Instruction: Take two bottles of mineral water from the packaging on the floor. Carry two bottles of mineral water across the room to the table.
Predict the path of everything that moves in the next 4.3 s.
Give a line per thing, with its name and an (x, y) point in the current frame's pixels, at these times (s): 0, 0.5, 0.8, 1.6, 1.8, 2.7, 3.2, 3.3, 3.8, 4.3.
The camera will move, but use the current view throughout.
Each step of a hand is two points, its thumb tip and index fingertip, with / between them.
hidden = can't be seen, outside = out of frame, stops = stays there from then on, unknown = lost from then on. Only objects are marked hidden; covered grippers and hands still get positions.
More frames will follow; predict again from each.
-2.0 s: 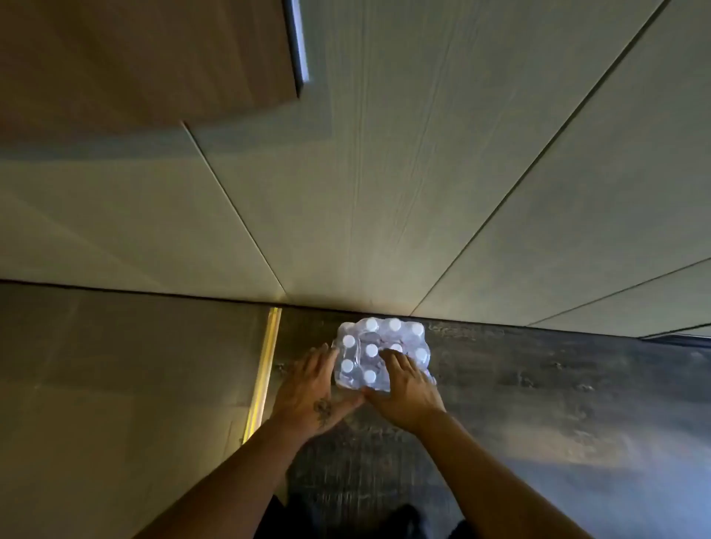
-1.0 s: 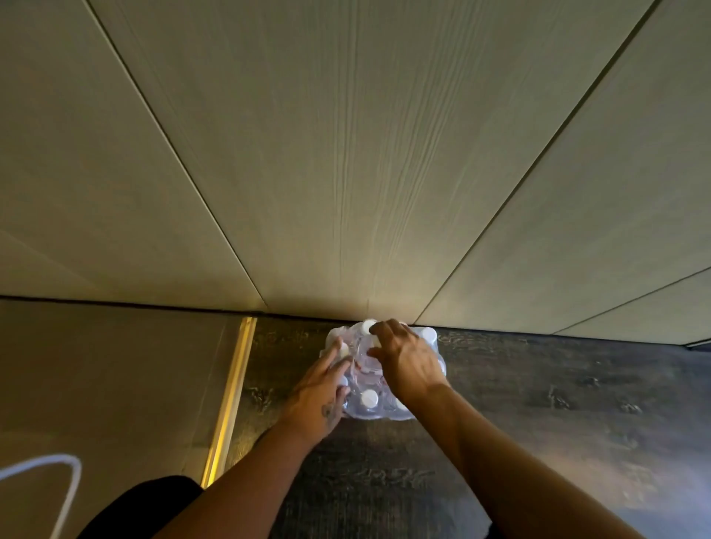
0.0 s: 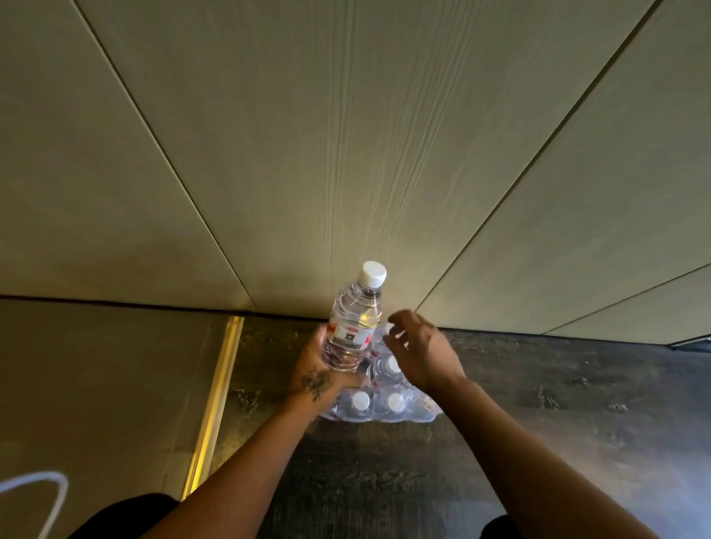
clear water bottle with red-white label: (353, 320) (354, 314) (336, 309) (365, 299) (368, 296) (360, 294) (337, 321) (339, 317) (347, 301) hidden
clear water bottle with red-white label: (389, 368) (388, 368) (394, 356) (410, 313) (416, 311) (429, 315) (447, 320) (445, 320) (455, 328) hidden
left hand: (371, 383)/(340, 330) (375, 376)/(336, 324) (363, 375)/(330, 327) (391, 374)/(366, 328) (397, 368)/(367, 322) (400, 380)/(361, 319) (387, 411)/(347, 349) (390, 407)/(352, 351) (400, 385)/(363, 339) unknown
right hand: (387, 334)/(392, 318) (389, 373)/(392, 347) (403, 351)/(406, 330) (418, 309)/(425, 287) (410, 317)/(424, 291) (390, 366)/(404, 332) (433, 388)/(431, 342) (432, 388)/(429, 339) (442, 397)/(435, 342) unknown

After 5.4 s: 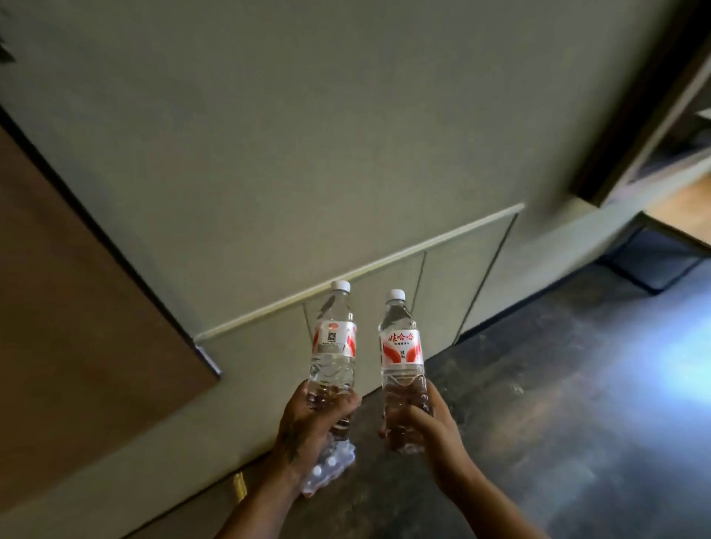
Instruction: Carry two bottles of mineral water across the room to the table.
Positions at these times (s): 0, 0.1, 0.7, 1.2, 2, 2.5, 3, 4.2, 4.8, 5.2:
clear water bottle with red-white label: (332, 353) (383, 361) (670, 529) outside outside outside outside outside outside outside
clear water bottle with red-white label: (402, 366) (457, 393) outside outside outside outside outside outside outside outside
left hand: (357, 398)/(341, 378) (400, 416)/(384, 386) outside outside outside outside outside outside outside outside
right hand: (394, 418)/(396, 386) (432, 445)/(442, 408) outside outside outside outside outside outside outside outside

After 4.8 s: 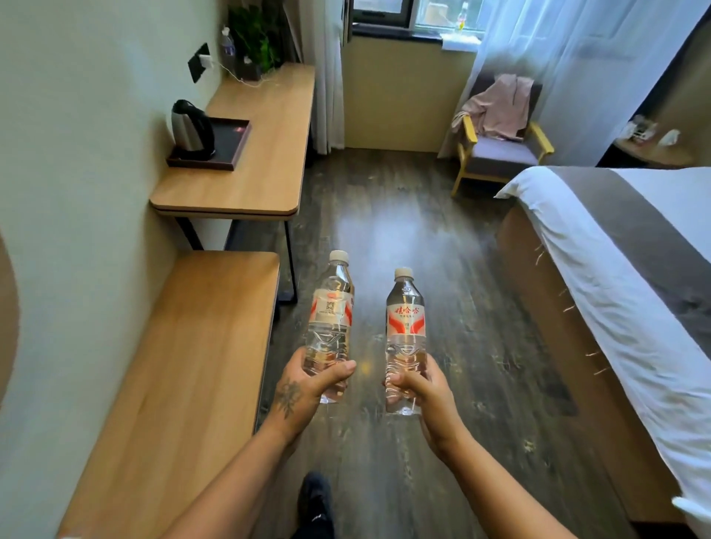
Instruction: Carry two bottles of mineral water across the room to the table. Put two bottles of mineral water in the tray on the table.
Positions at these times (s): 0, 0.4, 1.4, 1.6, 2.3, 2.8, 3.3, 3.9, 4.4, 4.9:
clear water bottle with red-white label: (330, 322) (326, 214) (342, 100) (342, 81) (353, 56) (350, 46) (327, 35) (273, 38) (271, 55) (244, 65)
clear water bottle with red-white label: (405, 338) (386, 231) (381, 108) (378, 92) (381, 65) (377, 56) (353, 40) (290, 35) (272, 51) (252, 58)
left hand: (354, 371)/(337, 355) (343, 235)/(332, 238) (354, 104)/(343, 121) (352, 83)/(343, 101) (364, 58)/(354, 72) (360, 49)/(353, 61) (336, 36)/(329, 49) (291, 36)/(279, 52) (289, 50)/(279, 69) (261, 57)/(256, 78)
right hand: (391, 380)/(396, 355) (374, 255)/(378, 249) (375, 117)/(376, 123) (371, 101)/(373, 107) (377, 69)/(377, 77) (373, 60)/(373, 69) (351, 43)/(351, 52) (300, 37)/(291, 45) (289, 54)/(279, 63) (266, 61)/(258, 68)

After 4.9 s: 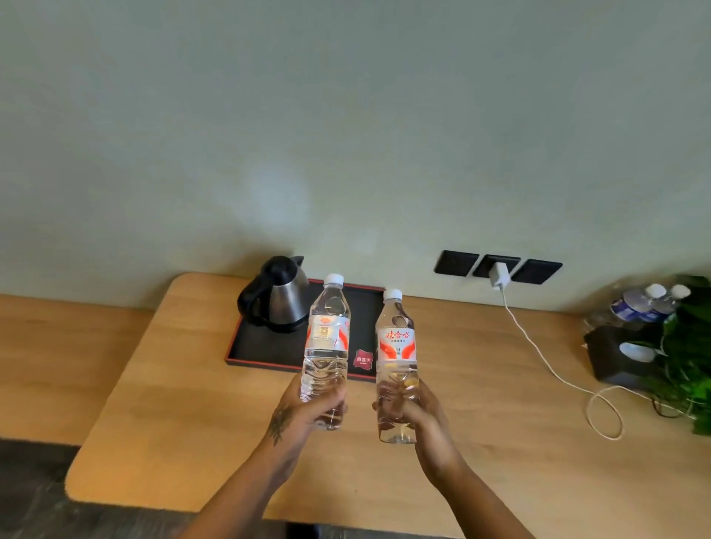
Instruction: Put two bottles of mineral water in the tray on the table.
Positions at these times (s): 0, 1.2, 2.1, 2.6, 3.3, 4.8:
clear water bottle with red-white label: (327, 348) (358, 277) (351, 290) (354, 283) (356, 271) (356, 272)
clear water bottle with red-white label: (397, 363) (386, 284) (380, 294) (381, 288) (379, 273) (378, 277)
left hand: (349, 390)/(338, 383) (370, 312)/(368, 281) (362, 305)/(349, 287) (363, 304)/(351, 274) (359, 261)/(362, 252) (370, 260)/(357, 255)
right hand: (387, 406)/(383, 384) (375, 312)/(380, 288) (373, 314)/(377, 283) (372, 307)/(384, 278) (380, 270)/(383, 257) (381, 270)/(383, 260)

